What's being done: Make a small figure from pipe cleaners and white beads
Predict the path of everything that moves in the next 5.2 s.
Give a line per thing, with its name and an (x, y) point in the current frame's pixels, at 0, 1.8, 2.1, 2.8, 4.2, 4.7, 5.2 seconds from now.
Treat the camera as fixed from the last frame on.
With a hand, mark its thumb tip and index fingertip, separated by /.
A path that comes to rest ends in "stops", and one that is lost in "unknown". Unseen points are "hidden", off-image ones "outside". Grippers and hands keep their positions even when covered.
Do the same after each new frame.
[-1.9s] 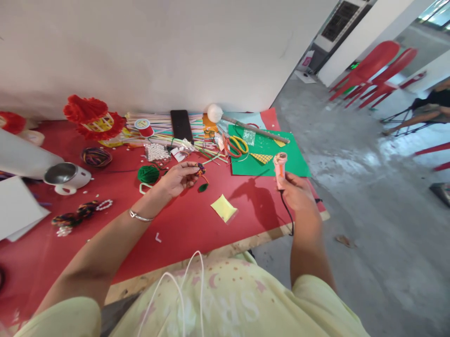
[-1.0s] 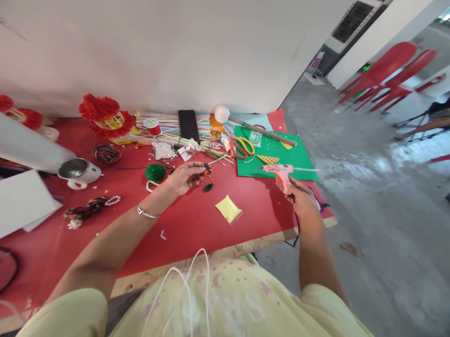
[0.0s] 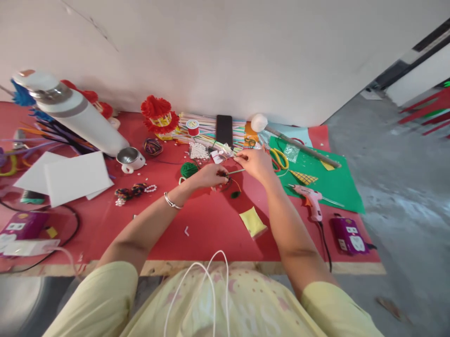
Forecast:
green yarn ball: (188, 170) (188, 170) (188, 170) (191, 166) (171, 160) stops
light green straw: (236, 172) (227, 172) stops
small clear plastic packets: (221, 153) (220, 154) (219, 155) hidden hidden hidden (246, 138)
left hand: (228, 182)/(230, 180) (195, 152)/(195, 152) (194, 149)/(195, 150) (195, 175)/(199, 164) unknown
right hand: (235, 158)/(235, 158) (228, 149)/(228, 147) (228, 150)/(228, 149) (231, 135)/(231, 127) (224, 163)/(221, 160) (226, 159)/(225, 156) (236, 168)/(229, 166)

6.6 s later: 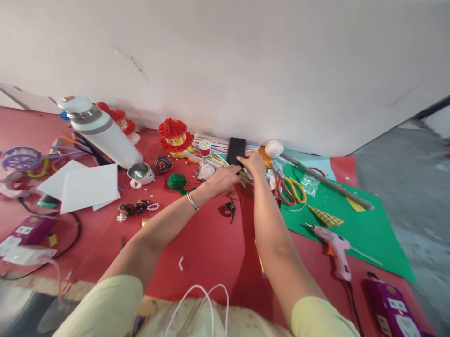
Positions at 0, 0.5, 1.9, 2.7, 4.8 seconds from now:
black smartphone: (236, 150) (248, 137) (233, 155) stops
clear bag of white beads: (205, 170) (205, 170) (205, 170) (201, 180) (204, 185)
left hand: (237, 178)/(238, 179) (228, 168)/(234, 167) (202, 167)/(205, 165) (194, 176)/(198, 176) (134, 172)/(132, 174)
right hand: (238, 158)/(243, 160) (253, 144)/(255, 144) (216, 173)/(217, 172) (209, 170)/(206, 170) (151, 188)/(153, 190)

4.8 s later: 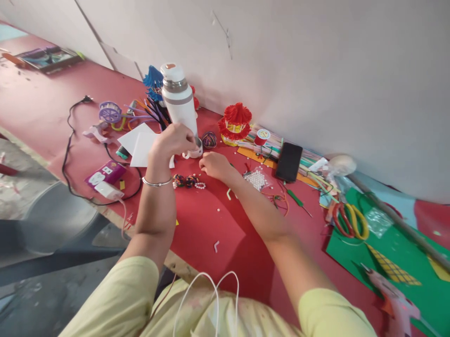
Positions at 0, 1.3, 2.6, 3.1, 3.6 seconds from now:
green yarn ball: hidden (232, 159) hidden (248, 165) (248, 165)
red thread spool with white ends: (262, 138) (262, 138) (273, 148) (254, 156) (253, 156)
left hand: (198, 149)/(195, 150) (240, 199)/(246, 199) (258, 152)/(255, 161) (242, 126)/(243, 136) (250, 135)/(250, 144)
right hand: (203, 168)/(203, 169) (227, 158)/(228, 153) (268, 146)/(271, 137) (252, 159)/(252, 151) (250, 159)/(249, 147)

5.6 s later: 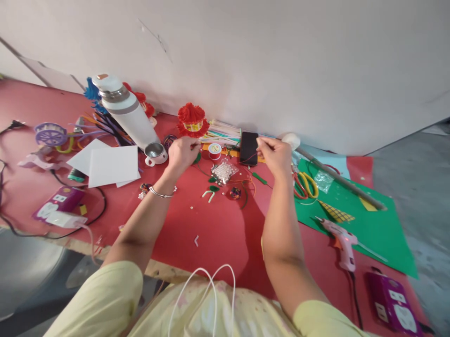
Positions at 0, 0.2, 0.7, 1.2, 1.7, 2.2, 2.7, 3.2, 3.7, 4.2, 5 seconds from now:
left hand: (199, 148)/(202, 148) (199, 154)/(202, 153) (202, 153)/(203, 155) (214, 153)/(216, 153) (217, 153)/(216, 152) (216, 152)/(215, 150) (217, 152)/(215, 149) (218, 152)/(215, 149) (217, 151)/(215, 149) (219, 151)/(217, 151) (221, 150)/(218, 152)
right hand: (259, 139)/(255, 142) (246, 152)/(242, 155) (239, 156)/(235, 160) (229, 160)/(226, 163) (227, 158)/(226, 162) (227, 157)/(226, 162) (226, 155)/(224, 160) (225, 154)/(222, 160) (222, 154)/(220, 158) stops

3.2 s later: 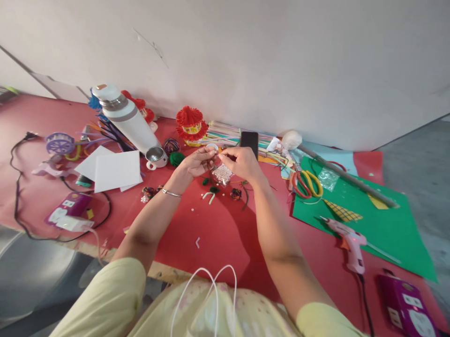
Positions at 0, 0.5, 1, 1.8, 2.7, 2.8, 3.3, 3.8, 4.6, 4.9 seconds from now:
left hand: (215, 154)/(212, 151) (215, 153)/(213, 151) (217, 153)/(214, 153) (218, 152)/(215, 154) (189, 158)/(189, 161) (191, 156)/(192, 159) (210, 150)/(209, 151) (211, 152)/(212, 151) (218, 156)/(215, 159) (220, 156)/(214, 163)

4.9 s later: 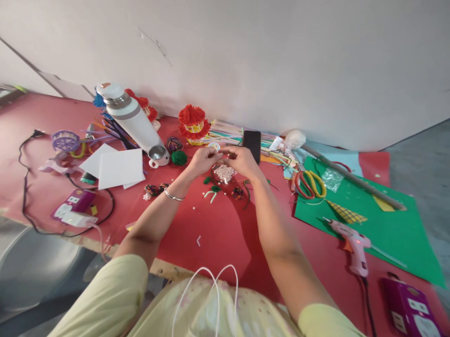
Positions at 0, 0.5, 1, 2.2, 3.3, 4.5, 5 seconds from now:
left hand: (222, 155)/(216, 161) (217, 153)/(214, 160) (197, 153)/(196, 148) (213, 148)/(212, 145) (217, 150)/(216, 146) (225, 148)/(226, 150) (226, 145)/(227, 147)
right hand: (219, 160)/(218, 153) (219, 157)/(221, 161) (222, 158)/(224, 163) (223, 152)/(223, 156) (222, 152)/(222, 155) (234, 154)/(233, 157) (239, 154)/(237, 157)

